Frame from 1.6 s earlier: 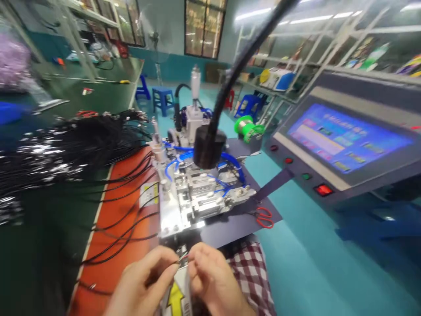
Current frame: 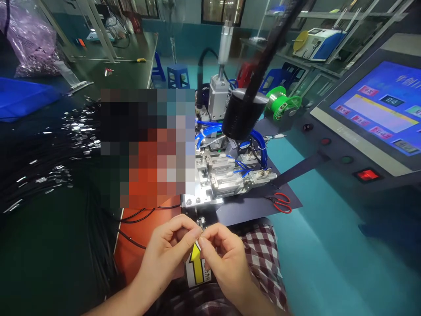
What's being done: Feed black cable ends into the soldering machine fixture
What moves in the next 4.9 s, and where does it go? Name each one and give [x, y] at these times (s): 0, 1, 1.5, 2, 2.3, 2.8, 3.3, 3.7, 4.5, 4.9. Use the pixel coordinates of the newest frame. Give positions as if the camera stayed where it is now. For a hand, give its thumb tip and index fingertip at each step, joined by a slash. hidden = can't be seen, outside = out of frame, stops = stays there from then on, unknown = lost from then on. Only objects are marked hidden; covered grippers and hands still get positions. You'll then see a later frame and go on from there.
black cable with stripped end: [134, 242] [132, 241] [133, 244] [136, 249] [140, 239] [142, 234] stops
left hand: [201, 228]/[200, 239] [206, 237]/[202, 245] [206, 236]/[203, 244] [202, 238]/[202, 250] [193, 226]/[198, 228] [191, 225]/[202, 223] stops
right hand: [199, 237]/[202, 248] [202, 229]/[205, 239] [205, 230]/[202, 234] [207, 233]/[208, 243] [208, 219]/[212, 227] [206, 215]/[209, 222] stops

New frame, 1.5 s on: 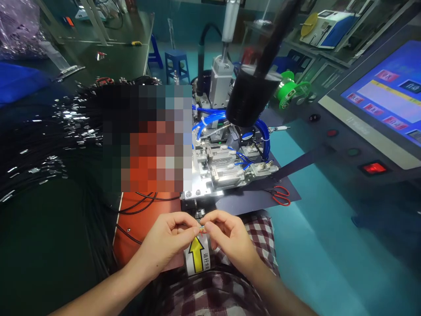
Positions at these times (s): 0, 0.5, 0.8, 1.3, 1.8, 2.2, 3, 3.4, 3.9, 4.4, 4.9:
black cable with stripped end: [130, 236] [134, 240] [137, 231] [140, 226] stops
left hand: [206, 229]/[202, 236] [201, 230]/[201, 242] [192, 218]/[197, 220] [190, 217]/[201, 215] stops
right hand: [204, 222]/[201, 226] [206, 225]/[208, 235] [208, 212]/[211, 219] [206, 208]/[209, 214] stops

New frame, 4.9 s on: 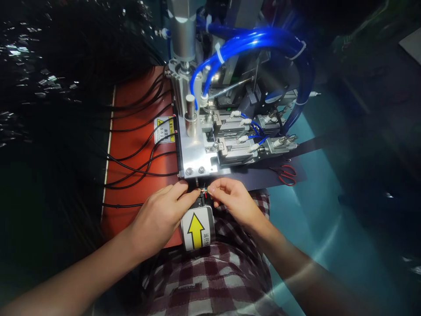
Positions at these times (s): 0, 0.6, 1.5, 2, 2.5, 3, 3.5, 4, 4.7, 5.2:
left hand: [189, 200]/[201, 193] [191, 200]/[198, 193] [190, 200]/[200, 192] [190, 199]/[200, 193] [189, 199]/[201, 193] [189, 199]/[200, 193] [183, 200]/[196, 196] [184, 204]/[195, 201] [183, 201]/[193, 194] [181, 206]/[192, 195]

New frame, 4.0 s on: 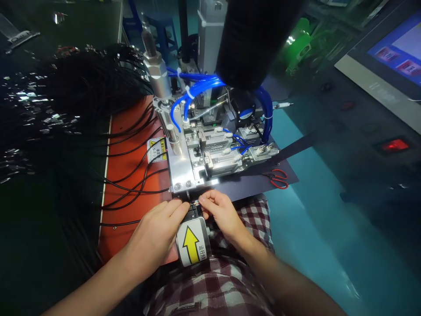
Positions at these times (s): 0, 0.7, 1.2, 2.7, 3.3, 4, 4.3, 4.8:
black cable with stripped end: [124, 224] [124, 227] [122, 228] [124, 216] [118, 219] [131, 195] stops
black cable with stripped end: hidden hidden hidden hidden hidden [85, 279] [84, 286] [139, 229]
left hand: [178, 218]/[189, 214] [177, 215]/[187, 208] [176, 221]/[186, 209] [157, 241]/[161, 213] [156, 236]/[160, 210] [94, 266]/[92, 285] [86, 247]/[93, 242] [129, 238]/[139, 230]
right hand: [198, 196]/[202, 204] [200, 196]/[203, 205] [199, 197]/[203, 204] [207, 192]/[204, 203] [220, 200]/[217, 208] [229, 205]/[227, 214] [229, 205]/[228, 216] [199, 237]/[197, 214]

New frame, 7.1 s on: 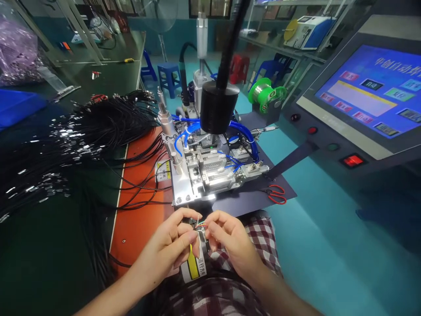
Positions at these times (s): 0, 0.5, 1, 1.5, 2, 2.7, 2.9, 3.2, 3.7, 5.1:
left hand: [198, 227]/[200, 221] [197, 230]/[200, 223] [201, 237]/[200, 238] [207, 235]/[202, 245] [199, 227]/[195, 240] [199, 228]/[196, 236] [199, 229]/[196, 235] [200, 230]/[196, 238] stops
right hand: [208, 222]/[207, 228] [202, 226]/[202, 230] [203, 231]/[207, 239] [206, 233]/[210, 240] [201, 232]/[204, 236] [200, 233]/[203, 237] [198, 240]/[201, 245] [201, 236]/[204, 240] [202, 234]/[205, 238] [200, 238]/[203, 239]

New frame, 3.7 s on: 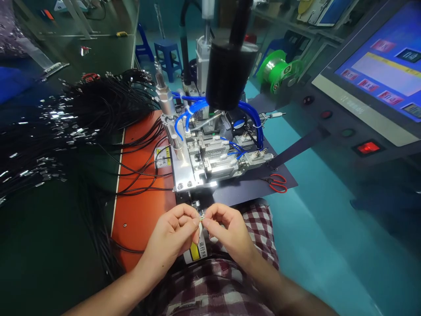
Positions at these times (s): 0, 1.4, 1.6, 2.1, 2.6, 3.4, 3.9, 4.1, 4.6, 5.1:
black cable with stripped end: [128, 250] [130, 249] [131, 249] [132, 249] [132, 250] [132, 251] [193, 203] stops
left hand: [201, 217]/[199, 223] [198, 217]/[199, 223] [199, 217]/[199, 223] [200, 217]/[200, 224] [199, 217]/[200, 225] [202, 224]/[203, 226] [184, 210]/[195, 206] [182, 210]/[196, 204] stops
right hand: [203, 220]/[206, 223] [201, 223]/[203, 224] [202, 223]/[204, 224] [201, 223]/[203, 223] [202, 222]/[204, 222] [205, 219]/[210, 226] [202, 200]/[206, 206] stops

